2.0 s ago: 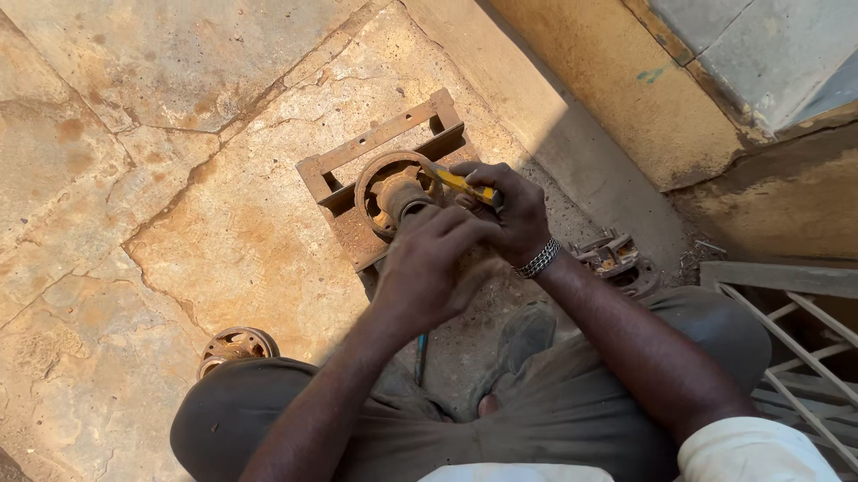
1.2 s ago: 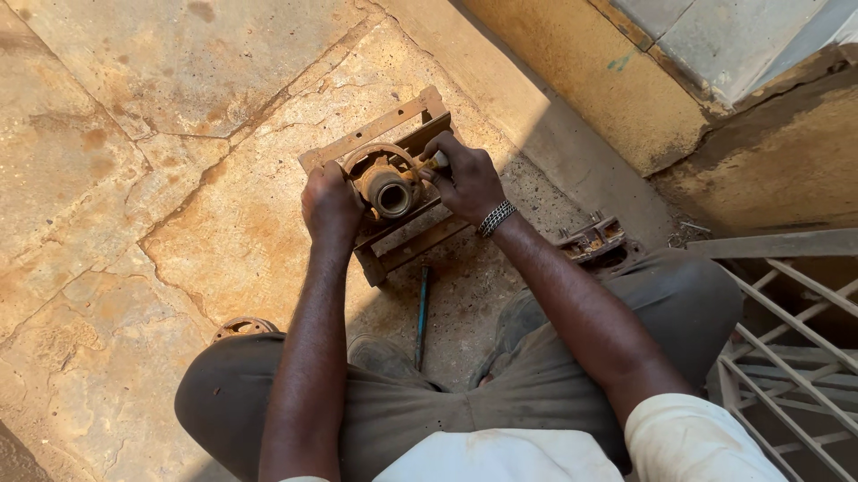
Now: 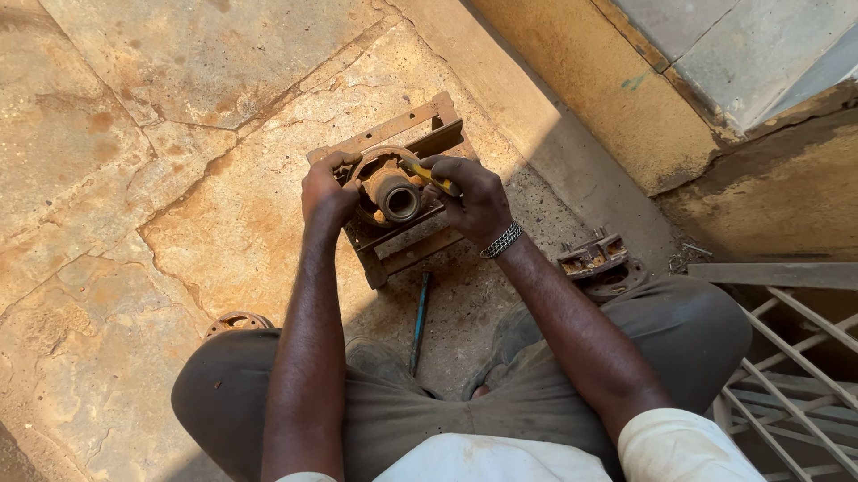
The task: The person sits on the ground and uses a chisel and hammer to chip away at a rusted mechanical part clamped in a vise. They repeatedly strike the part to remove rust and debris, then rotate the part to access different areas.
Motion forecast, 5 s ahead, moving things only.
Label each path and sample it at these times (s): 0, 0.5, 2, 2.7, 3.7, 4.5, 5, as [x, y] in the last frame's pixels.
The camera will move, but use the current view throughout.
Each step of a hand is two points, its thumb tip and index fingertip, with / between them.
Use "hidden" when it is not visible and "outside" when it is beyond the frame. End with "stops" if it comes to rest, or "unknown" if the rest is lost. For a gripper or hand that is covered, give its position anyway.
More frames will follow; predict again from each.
short yellow chisel: [429, 177] [439, 188] [428, 159] [437, 142] [425, 162] [411, 167] [400, 176]
right hand: [425, 188]/[430, 176] [436, 193]/[443, 183] [428, 163]/[437, 146] [441, 152]/[455, 139] [435, 176]/[433, 172] [428, 181]/[419, 175] [412, 179]/[405, 179]

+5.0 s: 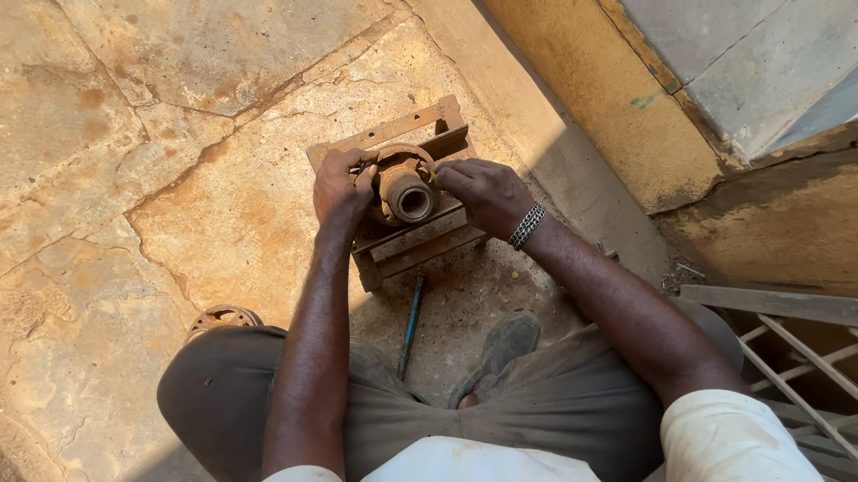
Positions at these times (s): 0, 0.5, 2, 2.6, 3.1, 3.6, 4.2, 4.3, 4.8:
short yellow chisel: [432, 174] [439, 174] [453, 189] [454, 204] [458, 185] [470, 181] [481, 179] [459, 196] [467, 179]
right hand: [444, 178]/[437, 177] [449, 187]/[449, 180] [455, 196]/[463, 194] [455, 204]/[463, 203] [450, 179]/[467, 168] [473, 171]/[487, 164] [481, 168]/[492, 168] [461, 181]/[474, 178] [466, 168]/[478, 160]

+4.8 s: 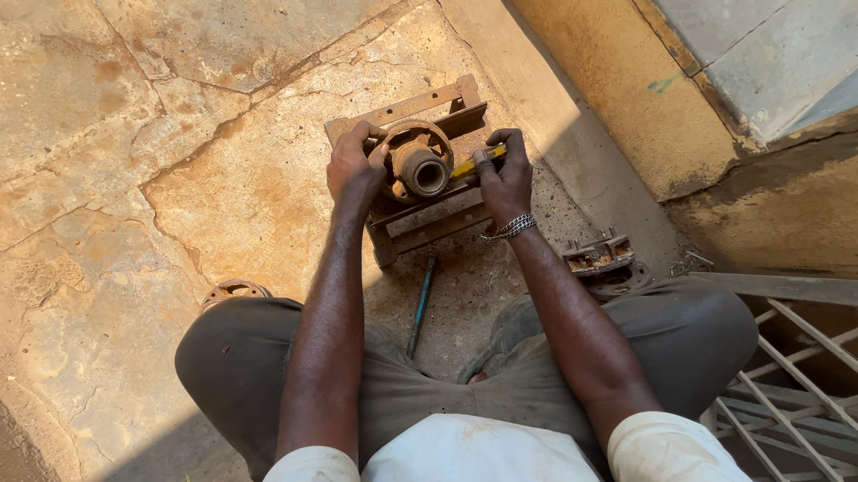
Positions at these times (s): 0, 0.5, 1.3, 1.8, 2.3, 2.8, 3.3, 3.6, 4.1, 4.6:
short yellow chisel: [476, 162] [467, 155] [460, 169] [470, 161] [468, 182] [515, 142] [554, 125] [525, 130] [521, 111] [467, 129]
left hand: [383, 149]/[380, 142] [381, 150]/[376, 143] [410, 198]/[423, 137] [415, 199]/[430, 153] [420, 196]/[430, 152] [445, 187]/[433, 154] [433, 194]/[389, 115] [433, 204]/[392, 121] stops
right hand: [475, 152]/[487, 143] [469, 151]/[476, 146] [472, 166]/[471, 160] [471, 163]/[475, 159] [466, 172]/[472, 164] [535, 119]/[535, 121] [609, 99]/[589, 107] [567, 106]/[547, 114] [549, 113]/[546, 105] [475, 117]/[476, 120]

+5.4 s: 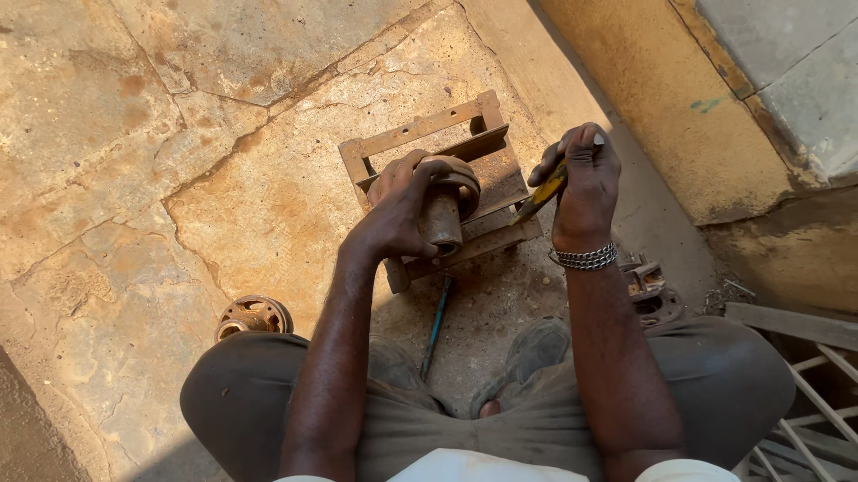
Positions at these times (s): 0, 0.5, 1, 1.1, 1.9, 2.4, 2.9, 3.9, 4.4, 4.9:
rusty round flanged hub: [444, 202] [433, 200] [430, 193] [431, 189] [435, 186] [438, 182] [439, 190] [438, 196] [441, 197] [434, 184]
short yellow chisel: [543, 193] [510, 203] [487, 175] [487, 171] [465, 184] [530, 162] [508, 189] [481, 188] stops
long blue chisel: [436, 327] [436, 327] [436, 327] [436, 327] [436, 327] [436, 327] [436, 327] [442, 303] [458, 302] [509, 337]
left hand: [438, 256]/[447, 169] [448, 253]/[428, 164] [454, 216]/[395, 156] [453, 214]/[397, 152] [462, 221]/[409, 151] [461, 222]/[415, 150] [467, 225]/[412, 148] [466, 236]/[411, 159] [467, 226]/[421, 155] [462, 208]/[405, 144]
right hand: [585, 130]/[565, 151] [498, 189]/[496, 165] [491, 185]/[502, 169] [481, 184]/[495, 163] [473, 184]/[469, 174] [532, 156]/[554, 137] [525, 191]/[540, 191] [417, 353]/[417, 323] [440, 322]/[443, 289] [509, 352]/[495, 330]

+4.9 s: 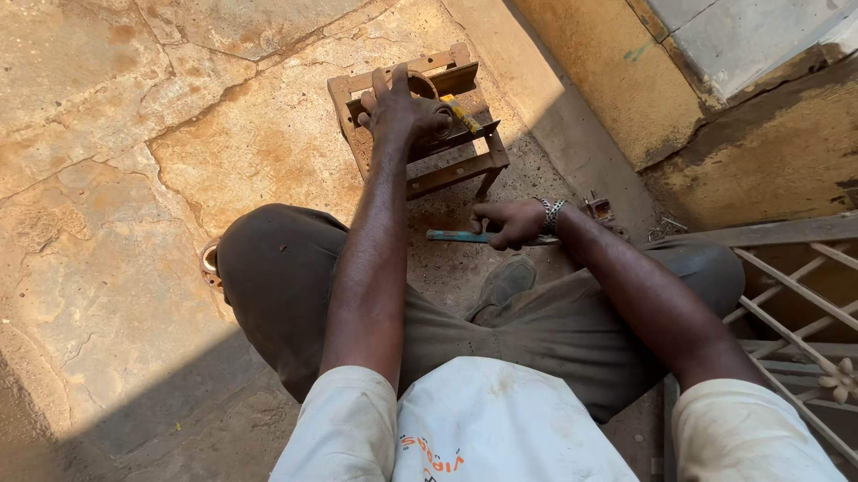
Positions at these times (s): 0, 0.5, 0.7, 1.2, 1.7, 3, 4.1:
long blue chisel: [493, 238] [678, 64] [548, 85] [494, 110] [490, 106] [496, 115] [475, 113]
left hand: [450, 121]/[400, 66] [458, 136]/[407, 64] [451, 145]/[415, 66] [449, 141]/[417, 62] [446, 142]/[416, 62] stops
right hand: [495, 246]/[481, 231] [649, 75]/[652, 38] [535, 75]/[537, 69] [482, 100]/[493, 102] [475, 94]/[482, 98] [482, 100]/[489, 108] [468, 113]/[474, 108]

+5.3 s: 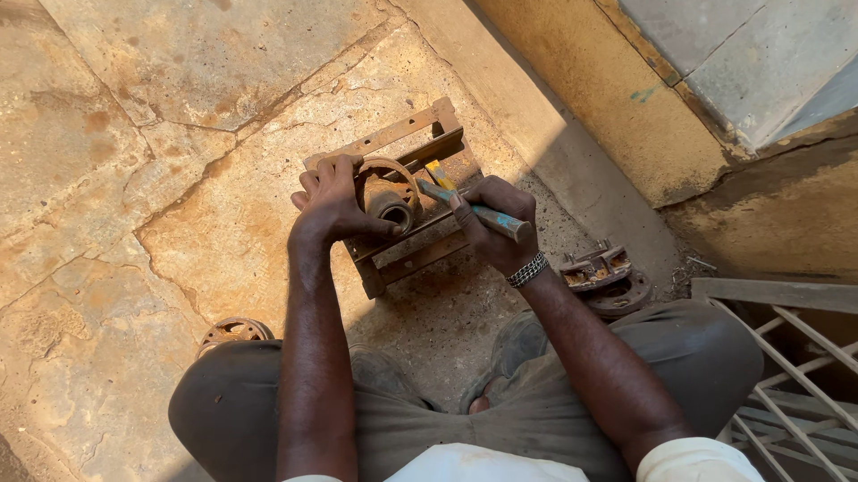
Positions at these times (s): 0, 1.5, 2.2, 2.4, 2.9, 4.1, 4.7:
rusty round flanged hub: [386, 197] [395, 190] [399, 193] [398, 193] [401, 187] [405, 184] [409, 183]
left hand: [395, 236]/[357, 169] [416, 228]/[357, 151] [415, 235]/[351, 156] [415, 233]/[357, 156] [425, 231]/[357, 161] [434, 230]/[373, 155] [432, 228]/[375, 156]
right hand: [455, 195]/[464, 202] [468, 200]/[479, 203] [465, 200]/[476, 204] [450, 201]/[458, 203] [451, 201]/[461, 203] [453, 212]/[462, 212] [454, 201]/[464, 202]

